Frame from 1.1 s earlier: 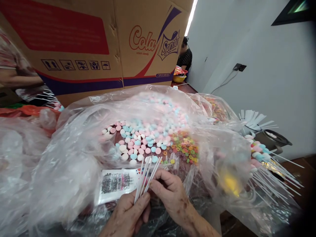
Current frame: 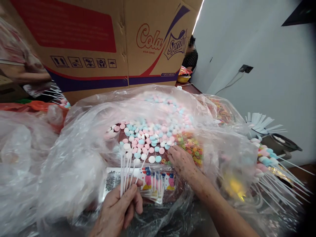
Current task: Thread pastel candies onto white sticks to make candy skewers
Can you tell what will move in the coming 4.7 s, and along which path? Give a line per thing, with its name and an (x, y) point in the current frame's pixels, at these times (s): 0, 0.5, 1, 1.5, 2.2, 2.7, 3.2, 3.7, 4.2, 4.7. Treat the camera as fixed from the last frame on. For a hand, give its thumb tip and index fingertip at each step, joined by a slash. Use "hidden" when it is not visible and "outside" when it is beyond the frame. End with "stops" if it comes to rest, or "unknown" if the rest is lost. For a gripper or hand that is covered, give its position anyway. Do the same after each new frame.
left hand: (138, 181)/(143, 185) (140, 182)/(141, 196) (140, 182)/(139, 209) (138, 183)/(140, 191) (139, 182)/(141, 190) (138, 182)/(141, 189) (136, 181)/(140, 188) (137, 182)/(140, 189) stops
right hand: (170, 154)/(168, 157) (179, 151)/(176, 152) (165, 150)/(163, 152) (163, 152)/(161, 153) (160, 147)/(156, 149) (160, 149)/(156, 150) (164, 152)/(163, 152) (162, 152)/(160, 153) (160, 159)/(158, 162) (158, 160)/(156, 162)

